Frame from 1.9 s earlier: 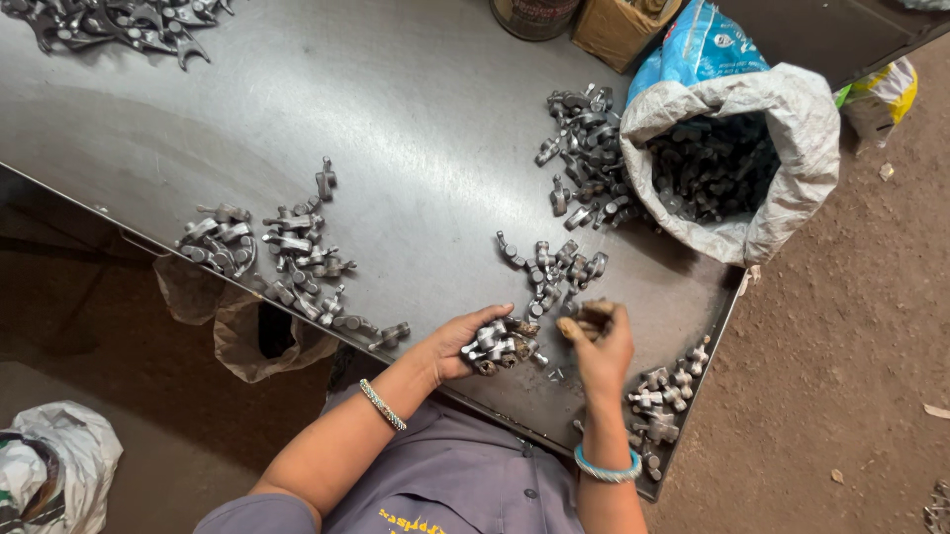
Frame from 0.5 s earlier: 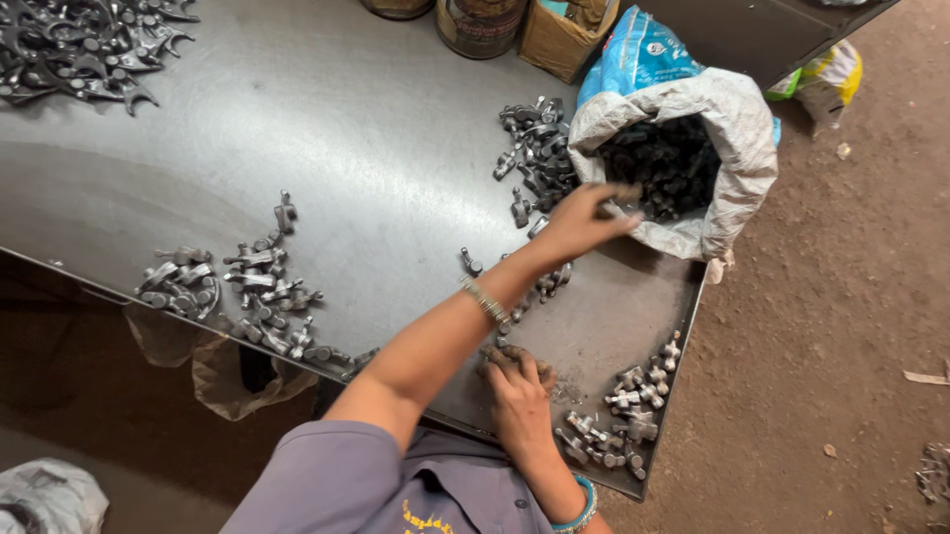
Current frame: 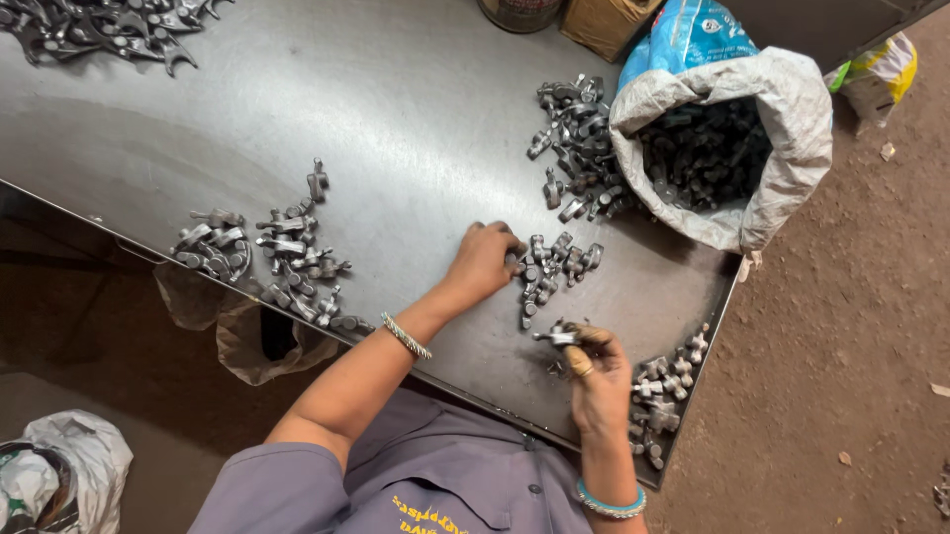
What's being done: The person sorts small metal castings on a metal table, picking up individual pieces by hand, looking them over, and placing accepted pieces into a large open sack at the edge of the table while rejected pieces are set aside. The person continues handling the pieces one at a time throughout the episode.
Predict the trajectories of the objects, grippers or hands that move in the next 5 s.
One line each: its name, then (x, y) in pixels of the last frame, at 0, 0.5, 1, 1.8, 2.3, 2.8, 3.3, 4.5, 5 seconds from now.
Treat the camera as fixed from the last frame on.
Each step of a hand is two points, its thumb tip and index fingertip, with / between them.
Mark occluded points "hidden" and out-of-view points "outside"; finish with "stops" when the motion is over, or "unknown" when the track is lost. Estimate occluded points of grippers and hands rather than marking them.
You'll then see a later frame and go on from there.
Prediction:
small metal casting: (515, 261) (522, 318) (528, 309) (528, 309) (528, 309) (526, 315) (530, 315) hidden hidden
handful of small metal castings: hidden hidden hidden hidden hidden hidden hidden (499, 322) (517, 345)
small metal casting: hidden hidden hidden hidden hidden hidden (551, 315) (549, 338) (550, 344)
left hand: (515, 270)/(521, 248) (535, 343)/(535, 302) (541, 348)/(543, 329) (514, 328)/(515, 276) (513, 316)/(526, 286) (534, 351)/(545, 288) (532, 337)/(545, 282) (526, 321)/(521, 306) (539, 332)/(542, 334)
right hand: (570, 351)/(583, 335) (584, 352)/(588, 333) (579, 355)/(581, 335) (709, 410)/(724, 423) (686, 383)/(707, 376) (565, 326)/(582, 319) (565, 316)/(583, 293) (566, 343)/(576, 324) (563, 356)/(581, 339)

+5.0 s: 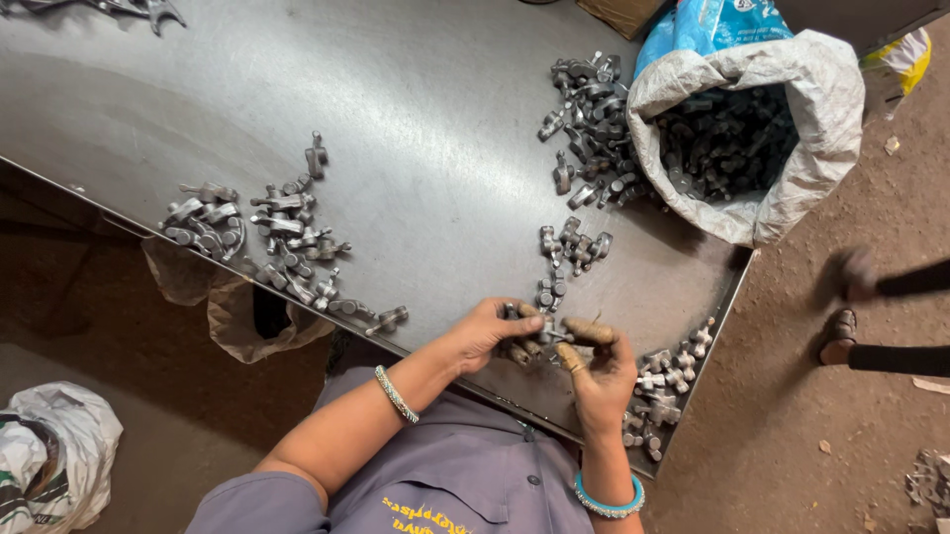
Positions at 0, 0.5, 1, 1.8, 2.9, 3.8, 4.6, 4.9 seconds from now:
handful of small metal castings: (517, 332) (486, 292) (508, 326) (504, 315) (538, 281) (508, 363) (513, 300) (513, 304)
small metal casting: hidden (541, 299) (582, 339) (655, 383) hidden hidden hidden hidden
small metal casting: hidden hidden (547, 309) (547, 309) (564, 326) (563, 352) (698, 411) (697, 437)
left hand: (540, 320)/(542, 321) (491, 261)/(499, 265) (524, 340)/(540, 303) (533, 327)/(537, 286) (535, 292)/(563, 263) (542, 339)/(545, 353) (536, 325)/(531, 291) (543, 315)/(554, 255)
right hand: (563, 345)/(582, 328) (561, 316)/(564, 280) (578, 352)/(601, 334) (649, 389)/(678, 382) (557, 332)/(574, 316) (578, 357)/(573, 341) (716, 410)/(726, 407) (728, 427)/(749, 434)

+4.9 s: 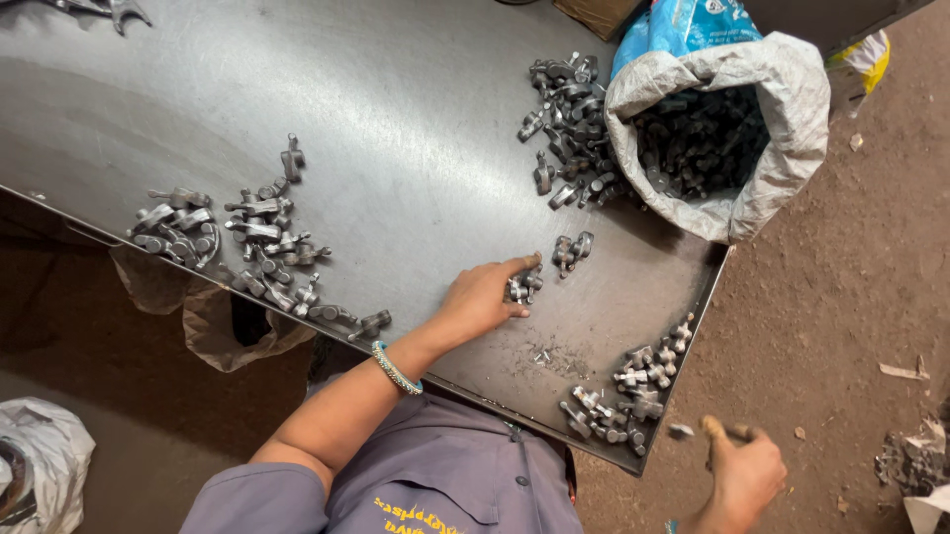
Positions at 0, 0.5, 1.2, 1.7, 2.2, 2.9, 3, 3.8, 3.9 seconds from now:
handful of small metal castings: (497, 305) (497, 313) (497, 324) (496, 335) (500, 328) hidden hidden (470, 319) (479, 326)
small metal casting: (563, 254) (565, 253) (574, 351) (577, 350) (633, 381) hidden hidden hidden hidden
small metal casting: (582, 245) (582, 245) (582, 245) (582, 245) (582, 245) (561, 258) (560, 257) (559, 299) (556, 327)
left hand: (528, 315)/(537, 255) (519, 310)/(530, 261) (525, 335)/(520, 297) (527, 335)/(533, 319) (536, 337)/(535, 315) (562, 245)/(553, 238) (555, 250)/(544, 240) (498, 302)/(494, 304) (503, 309)/(504, 313)
right hand: (709, 419)/(730, 425) (585, 265)/(579, 223) (584, 357)/(587, 338) (588, 366)/(573, 346) (639, 385)/(633, 368) (712, 425)/(733, 429) (705, 394)/(726, 397) (569, 312)/(585, 295) (575, 342)/(586, 321)

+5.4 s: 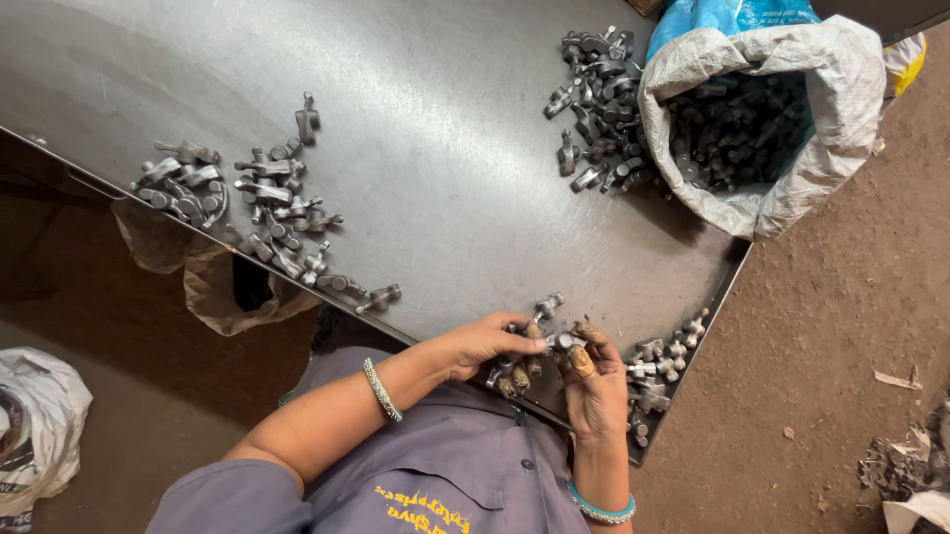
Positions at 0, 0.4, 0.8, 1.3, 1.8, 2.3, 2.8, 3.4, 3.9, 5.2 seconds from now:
handful of small metal castings: (512, 360) (510, 366) (502, 337) (485, 302) (590, 249) hidden hidden hidden hidden hidden
small metal casting: (548, 307) (548, 307) (547, 311) (558, 316) (643, 286) hidden hidden hidden hidden hidden
heap of small metal castings: (601, 114) (601, 114) (601, 114) (601, 114) (601, 114) (599, 124) (598, 138) (537, 260) (537, 232) (537, 232)
small metal casting: hidden hidden hidden hidden hidden hidden hidden hidden (545, 295) (539, 334)
left hand: (543, 342)/(542, 344) (536, 326)/(545, 340) (517, 293)/(529, 317) (492, 269)/(501, 275) (608, 209)/(608, 219) (608, 88)/(603, 46) (643, 111)/(638, 78) (559, 240)/(565, 171) (499, 303)/(508, 237) (525, 307)/(528, 307)
right hand: (580, 353)/(587, 334) (584, 353)/(574, 340) (551, 330)/(564, 297) (563, 333)/(581, 317) (665, 273)/(665, 264) (627, 238)/(684, 228) (609, 180)/(671, 169) (567, 284)/(593, 247) (539, 328)/(528, 305) (554, 344)/(556, 328)

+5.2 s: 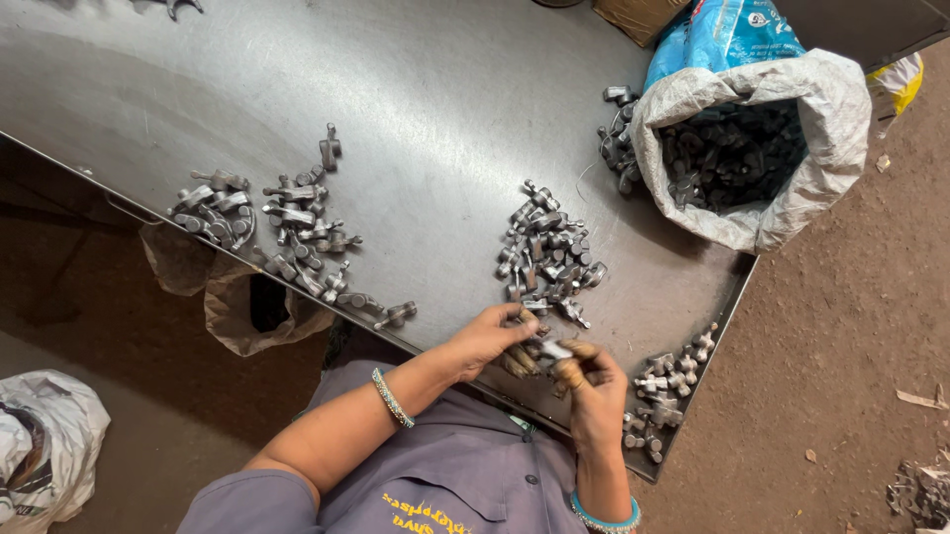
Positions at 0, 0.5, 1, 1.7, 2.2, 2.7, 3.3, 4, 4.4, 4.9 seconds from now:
small metal casting: (573, 311) (567, 312) (561, 348) (556, 355) (555, 352) hidden hidden hidden hidden hidden
handful of small metal castings: hidden (502, 331) (517, 353) (512, 366) (513, 364) (504, 325) (509, 335) (508, 336) (526, 348) (492, 336)
small metal casting: hidden hidden hidden hidden hidden (566, 282) (591, 338) (591, 347) hidden hidden
small metal casting: hidden hidden hidden hidden hidden hidden (591, 277) (591, 277) (591, 277) (584, 326)
left hand: (535, 324)/(538, 324) (531, 321)/(524, 322) (551, 349)/(546, 343) (546, 328)/(539, 356) (544, 322)/(544, 351) (524, 285)/(531, 300) (529, 296)/(534, 312) (532, 299)/(535, 316) (538, 299)/(555, 323) (512, 341)/(515, 321)
right hand: (564, 360)/(566, 344) (556, 317)/(579, 299) (576, 352)/(579, 334) (586, 352)/(570, 353) (582, 347)/(567, 354) (561, 298)/(566, 260) (603, 350)/(606, 333) (609, 357)/(587, 348) (575, 322)/(578, 309) (569, 332)/(599, 313)

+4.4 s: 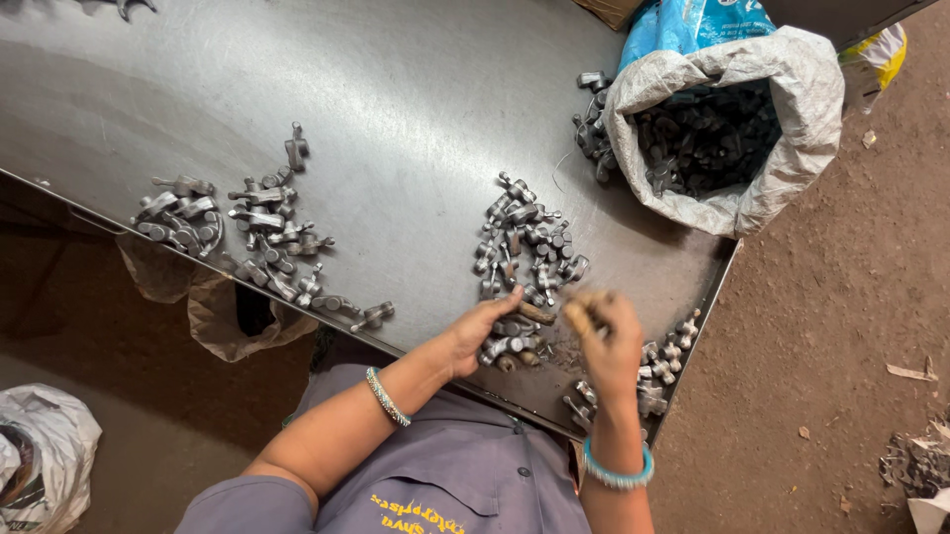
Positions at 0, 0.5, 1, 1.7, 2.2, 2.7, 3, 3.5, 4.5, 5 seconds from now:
handful of small metal castings: (512, 343) (478, 332) (499, 338) (506, 350) (460, 311) (503, 347) (506, 353) (527, 336) hidden hidden
small metal casting: (574, 268) (570, 318) (587, 344) (564, 343) hidden hidden hidden hidden hidden hidden
small metal casting: hidden hidden hidden (528, 299) (522, 297) (563, 328) (559, 332) (609, 371) hidden hidden
left hand: (522, 293)/(540, 316) (498, 336)/(502, 316) (526, 335)/(525, 316) (527, 311)/(537, 325) (480, 285)/(485, 286) (534, 331)/(529, 332) (535, 330)/(533, 337) (561, 294)/(561, 317) (461, 272)/(474, 177) (494, 310)/(486, 250)
right hand: (560, 315)/(563, 301) (556, 324)/(585, 304) (609, 346)/(596, 339) (585, 344)/(573, 331) (517, 312)/(522, 294) (580, 334)/(582, 310) (575, 338)/(576, 316) (630, 370)/(635, 370) (706, 372)/(722, 375) (537, 318)/(549, 292)

